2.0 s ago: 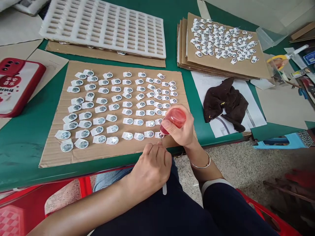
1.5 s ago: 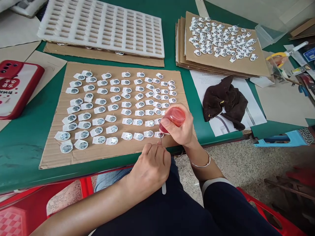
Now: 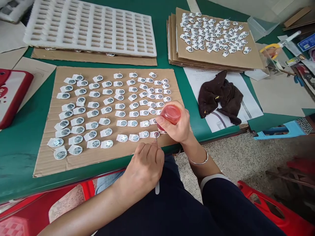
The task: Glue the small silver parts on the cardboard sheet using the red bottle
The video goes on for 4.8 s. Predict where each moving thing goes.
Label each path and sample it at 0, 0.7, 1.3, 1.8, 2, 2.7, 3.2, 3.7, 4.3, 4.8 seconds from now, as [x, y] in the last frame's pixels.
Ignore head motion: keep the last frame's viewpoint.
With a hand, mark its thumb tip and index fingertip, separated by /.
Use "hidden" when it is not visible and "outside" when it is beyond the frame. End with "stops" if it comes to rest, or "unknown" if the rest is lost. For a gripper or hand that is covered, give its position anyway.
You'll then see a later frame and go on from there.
red squeeze bottle: [169, 116] [192, 133] [184, 135] stops
metal tweezers: [157, 165] [143, 153] [142, 153] [142, 154] [142, 154] [142, 155] [142, 155] [141, 155] [138, 150] [137, 150]
left hand: [157, 154]/[159, 153] [151, 146]/[154, 149] [152, 145]/[153, 150] [152, 148]/[157, 147] [152, 148]/[157, 146] [151, 148]/[156, 148] [151, 147]/[155, 148] [151, 148]/[155, 149] [151, 144]/[153, 147] [150, 144]/[151, 149]
right hand: [156, 119]/[163, 111] [185, 135]/[191, 120] [175, 138]/[183, 127] [172, 136]/[180, 127] [173, 137]/[181, 128] [174, 136]/[180, 127] [173, 136]/[180, 128] [174, 137]/[180, 129] [176, 134]/[180, 128] [176, 134]/[180, 128]

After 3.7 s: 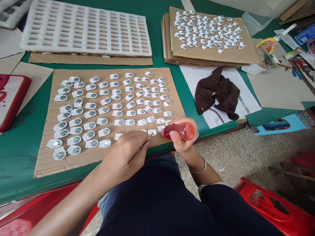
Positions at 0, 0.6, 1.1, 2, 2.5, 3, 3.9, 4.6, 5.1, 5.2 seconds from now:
red squeeze bottle: [178, 131] [178, 130] [178, 130] [175, 133] [174, 135] [175, 136] [174, 101] [162, 113] [154, 117] [152, 117]
metal tweezers: [138, 152] [135, 148] [134, 147] [133, 146] [131, 140] [131, 140] [111, 166] [129, 167] [134, 165] [137, 165]
left hand: [147, 145]/[151, 147] [147, 141]/[149, 145] [146, 141]/[147, 146] [145, 141]/[148, 144] [143, 138]/[146, 139] [143, 137]/[147, 138] [125, 153]/[127, 146] [136, 156]/[140, 151] [136, 155]/[142, 154] [138, 155]/[143, 155]
right hand: [169, 133]/[175, 126] [171, 131]/[175, 125] [171, 131]/[175, 124] [167, 137]/[171, 126] [166, 140]/[171, 128] [166, 141]/[170, 128] [173, 93]/[168, 95] [154, 110]/[155, 111] [145, 118]/[147, 116] [143, 119]/[145, 116]

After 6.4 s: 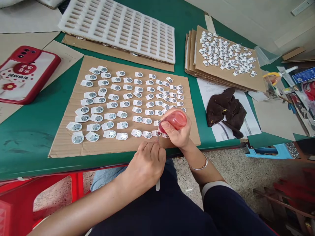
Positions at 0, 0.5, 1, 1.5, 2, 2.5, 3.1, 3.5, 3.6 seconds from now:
red squeeze bottle: [174, 121] [173, 122] [174, 120] [177, 119] [178, 119] [197, 128] [188, 140] [186, 140] [185, 140]
metal tweezers: [158, 163] [158, 163] [158, 163] [157, 162] [157, 162] [150, 154] [145, 149] stops
left hand: [159, 153]/[160, 158] [158, 153]/[159, 157] [159, 153]/[159, 156] [158, 153]/[159, 157] [157, 153]/[159, 157] [154, 148]/[157, 153] [154, 144]/[156, 148] stops
right hand: [161, 123]/[165, 119] [162, 124]/[166, 120] [163, 121]/[166, 118] [165, 120]/[170, 117] [164, 121]/[170, 118] [189, 129]/[193, 117] [175, 139]/[184, 132] [173, 139]/[182, 132] [173, 139]/[181, 131]

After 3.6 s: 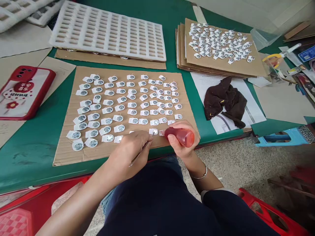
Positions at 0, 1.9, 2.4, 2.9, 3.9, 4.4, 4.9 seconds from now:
metal tweezers: [141, 151] [137, 143] [135, 141] [134, 140] [133, 137] [132, 136] [132, 135]
right hand: [167, 137]/[174, 128] [177, 135]/[180, 128] [171, 132]/[175, 127] [171, 132]/[175, 127] [166, 136]/[170, 129] [165, 138]/[169, 130] [165, 139]/[170, 130]

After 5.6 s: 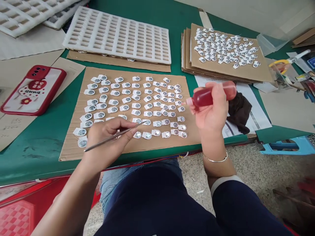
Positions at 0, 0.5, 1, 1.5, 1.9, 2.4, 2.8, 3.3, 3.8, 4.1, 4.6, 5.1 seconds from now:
red squeeze bottle: [213, 94] [182, 93] [175, 99] [166, 105] [164, 106] [165, 105] [165, 105] [167, 103] [168, 102] [167, 103] [167, 104] [190, 126]
metal tweezers: [116, 136] [143, 140] [152, 143] [160, 148] [160, 148] [159, 149] [159, 148] [159, 148] [159, 148] [159, 147] [153, 143] [150, 139]
left hand: [137, 130]/[134, 125] [152, 133]/[155, 131] [155, 137]/[161, 135] [159, 141]/[160, 146] [159, 140]/[160, 145] [159, 140]/[160, 145] [159, 140]/[160, 145] [158, 140]/[161, 145] [159, 139]/[161, 143] [158, 138]/[161, 144] [156, 137]/[161, 137] [155, 134]/[158, 135]
right hand: [216, 86]/[207, 89] [175, 86]/[176, 90] [166, 96]/[168, 98] [153, 110]/[160, 104] [153, 110]/[159, 106] [152, 109]/[159, 106] [153, 108]/[159, 104] [155, 106]/[161, 102] [156, 106]/[162, 102] [155, 107]/[161, 104] [154, 112]/[160, 104] [180, 126]/[187, 117]

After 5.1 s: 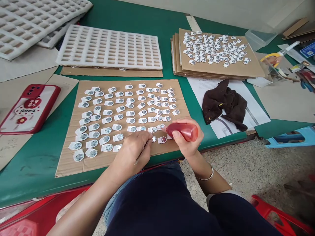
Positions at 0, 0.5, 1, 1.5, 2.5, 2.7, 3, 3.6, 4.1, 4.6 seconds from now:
red squeeze bottle: [182, 131] [177, 130] [175, 130] [176, 131] [175, 122] [172, 116] [173, 116] [174, 118] [173, 118] [172, 119]
metal tweezers: [145, 147] [146, 151] [146, 151] [146, 151] [139, 140] [137, 130] [134, 126] stops
left hand: [150, 141]/[153, 142] [151, 144]/[155, 144] [150, 144]/[155, 144] [151, 145]/[155, 143] [148, 137]/[151, 137] [146, 132]/[148, 135] [146, 130]/[146, 131] stops
right hand: [172, 132]/[178, 123] [167, 132]/[173, 123] [165, 132]/[171, 123] [165, 132]/[172, 124] [166, 123]/[169, 120] [164, 116]/[168, 115] [168, 113]/[170, 116] [168, 115]/[169, 115] [166, 116]/[168, 117] [165, 117]/[167, 118]

